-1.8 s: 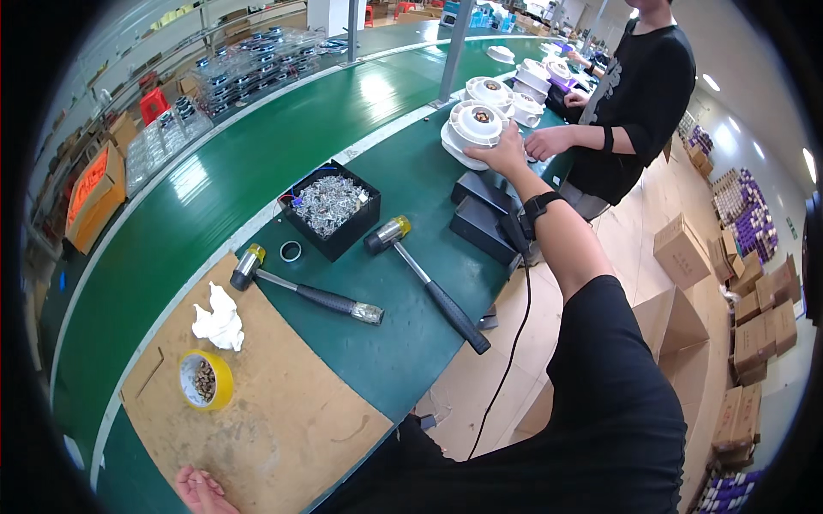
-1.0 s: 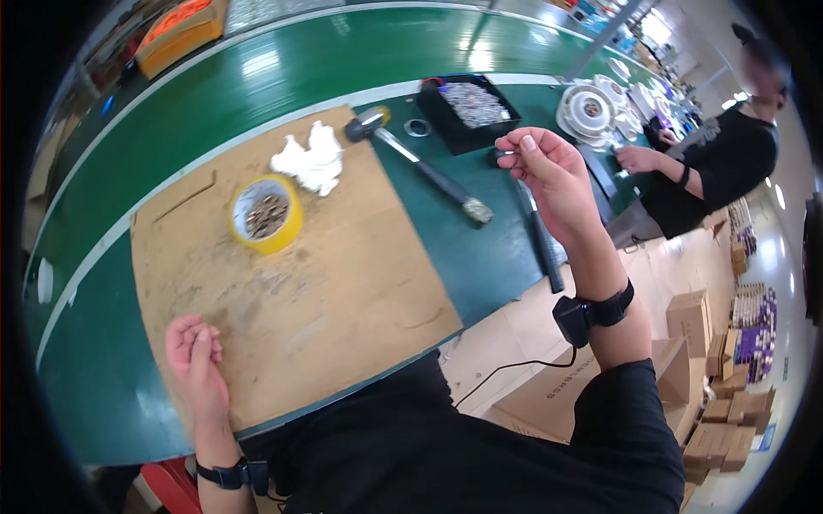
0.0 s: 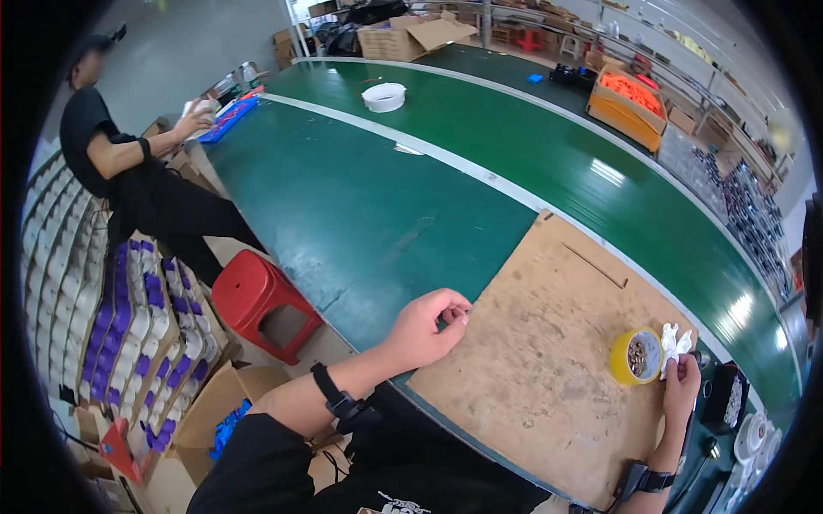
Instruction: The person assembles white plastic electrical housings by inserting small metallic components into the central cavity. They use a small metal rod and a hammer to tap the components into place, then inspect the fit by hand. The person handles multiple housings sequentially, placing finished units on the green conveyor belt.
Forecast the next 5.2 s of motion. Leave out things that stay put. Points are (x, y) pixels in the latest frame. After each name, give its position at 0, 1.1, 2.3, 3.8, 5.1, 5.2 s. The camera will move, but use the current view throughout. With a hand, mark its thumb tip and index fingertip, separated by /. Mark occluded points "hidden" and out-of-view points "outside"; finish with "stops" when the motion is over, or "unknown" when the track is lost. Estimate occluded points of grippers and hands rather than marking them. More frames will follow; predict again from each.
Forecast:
right hand: (670, 361)/(672, 362) (674, 357)/(674, 356) (683, 361)/(683, 352) (659, 355)/(664, 354) (676, 353)/(677, 357) (692, 356)/(691, 361)

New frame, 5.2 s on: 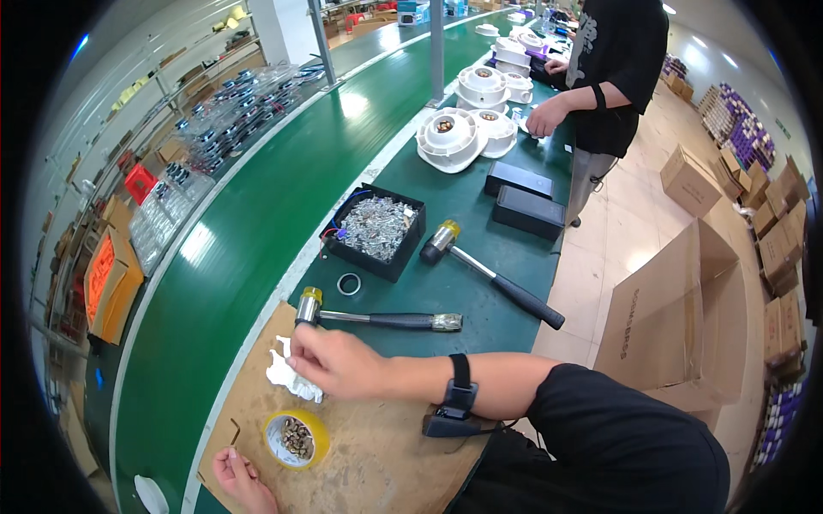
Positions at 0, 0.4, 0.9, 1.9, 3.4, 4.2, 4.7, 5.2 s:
left hand: (232, 452)/(231, 453) (240, 446)/(240, 446) (240, 445)/(240, 446) (235, 447)/(236, 447) (235, 451)/(236, 450) (233, 441)/(233, 435) (189, 478)/(189, 477) outside
right hand: (294, 357)/(303, 351) (470, 124)/(460, 122) (457, 128)/(449, 129) (303, 391)/(292, 378) (314, 364)/(314, 356) (328, 365)/(316, 355) (333, 356)/(321, 347) (334, 355)/(322, 348)

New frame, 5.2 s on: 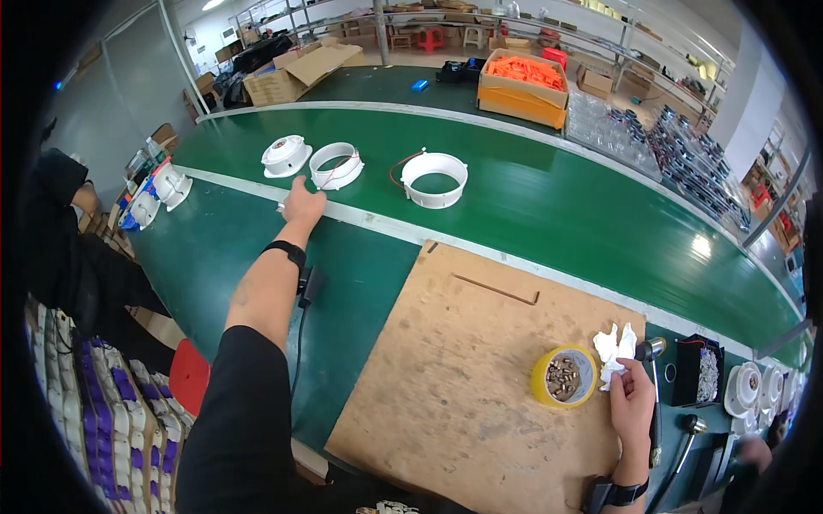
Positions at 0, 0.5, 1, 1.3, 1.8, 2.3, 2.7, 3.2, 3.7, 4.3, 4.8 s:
white plastic motor housing: (285, 155) (285, 155) (297, 153) (305, 134) (411, 145) (580, 359) (584, 361) (587, 369) (583, 362) (593, 371) (592, 376)
left hand: (317, 193)/(304, 180) (295, 179)/(281, 167) (304, 174)/(290, 163) (303, 165)/(294, 161) (378, 199)/(373, 201) (513, 377)/(522, 378) (506, 384)/(524, 385) (509, 386)/(527, 390) (527, 352)/(539, 338) (519, 335)/(548, 334) (507, 352)/(527, 340)
right hand: (617, 377)/(619, 365) (619, 378)/(621, 367) (624, 380)/(625, 370) (621, 379)/(623, 368) (620, 378)/(622, 366) (594, 404)/(632, 354) (586, 429)/(629, 361) (620, 421)/(637, 368) (622, 405)/(659, 362) (608, 453)/(660, 372) (598, 470)/(656, 381)

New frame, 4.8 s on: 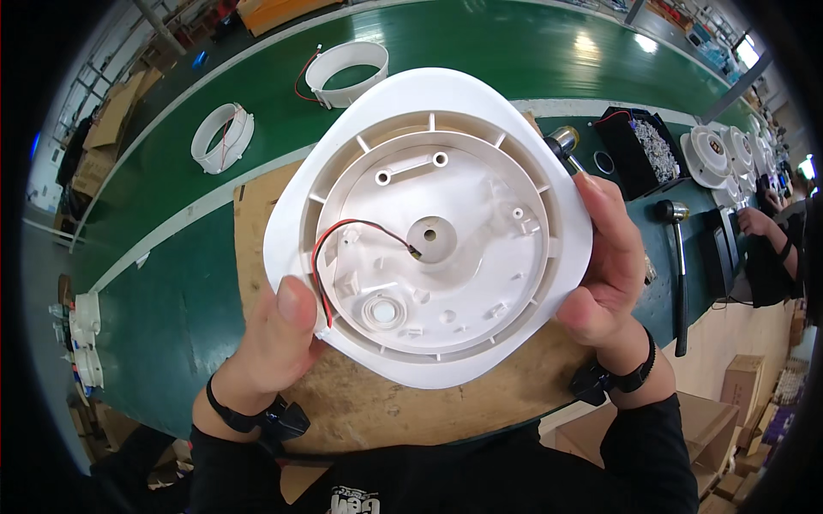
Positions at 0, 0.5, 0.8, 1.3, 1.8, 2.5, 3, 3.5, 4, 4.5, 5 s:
white plastic motor housing: (428, 229) (423, 231) (429, 227) (431, 225) (357, 172) (455, 222) stops
L-shaped metal rod: hidden hidden hidden hidden hidden (339, 181) (277, 112) (398, 186) (463, 187) (474, 193) (343, 120)
mallet with taped handle end: (575, 162) (575, 162) (575, 162) (575, 162) (575, 162) (590, 185) (591, 187) (592, 185) (611, 149) (601, 198) (601, 184)
right hand: (553, 359)/(571, 180) (541, 335)/(556, 181) (540, 335)/(558, 183) (535, 336)/(559, 186) (626, 201)/(596, 144) (585, 181)/(591, 174) (586, 189)/(594, 182) (590, 191)/(597, 187) (614, 159)/(609, 161) (620, 230)/(614, 215) (593, 178)/(600, 175)

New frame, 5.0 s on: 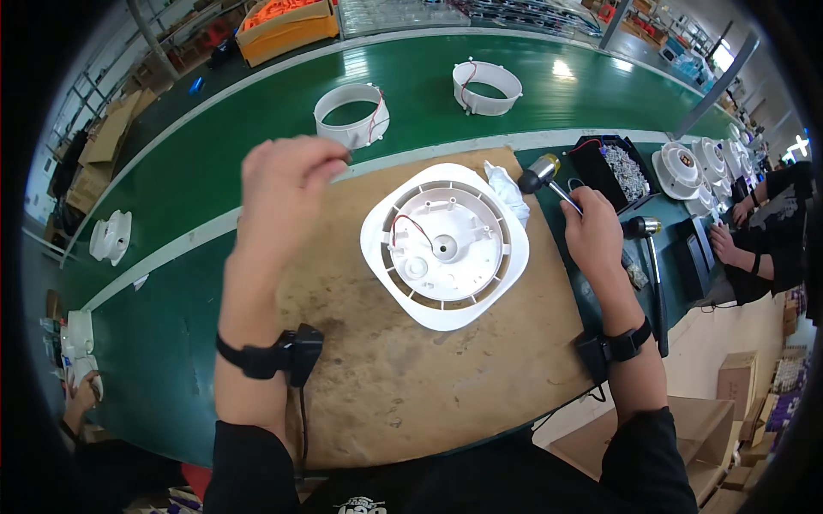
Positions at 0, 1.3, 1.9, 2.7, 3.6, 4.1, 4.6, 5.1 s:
white plastic motor housing: (444, 247) (475, 215) (482, 203) (429, 150) (508, 82) (505, 82) (513, 92) (521, 93)
left hand: (330, 164)/(334, 156) (426, 215)/(402, 182) (421, 201)/(387, 165) (433, 233)/(346, 155) (499, 154)/(428, 104) (503, 150)/(431, 104) (493, 158)/(435, 99) (503, 158)/(441, 96)
right hand: (569, 203)/(575, 200) (553, 240)/(539, 207) (562, 242)/(558, 193) (505, 251)/(485, 179) (593, 169)/(564, 104) (566, 166)/(534, 108) (587, 166)/(548, 101) (605, 124)/(583, 98)

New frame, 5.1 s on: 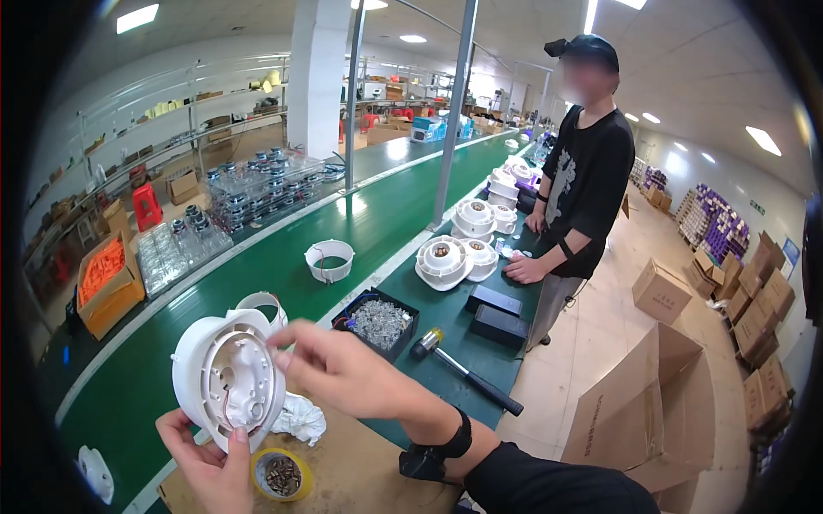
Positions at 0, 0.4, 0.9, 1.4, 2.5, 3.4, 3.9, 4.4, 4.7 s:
white plastic motor housing: (229, 379) (244, 381) (216, 389) (209, 395) (187, 438) (194, 428) (196, 424) stops
left hand: (241, 430)/(195, 406) (226, 437)/(206, 411) (218, 446)/(184, 446) (221, 459)/(122, 397) (179, 513)/(169, 412) (176, 496)/(164, 399) (171, 480)/(165, 388) unknown
right hand: (281, 367)/(271, 342) (285, 411)/(270, 315) (271, 467)/(273, 311) (250, 461)/(263, 328) (266, 459)/(242, 413) (268, 438)/(249, 413) (265, 433)/(250, 408) stops

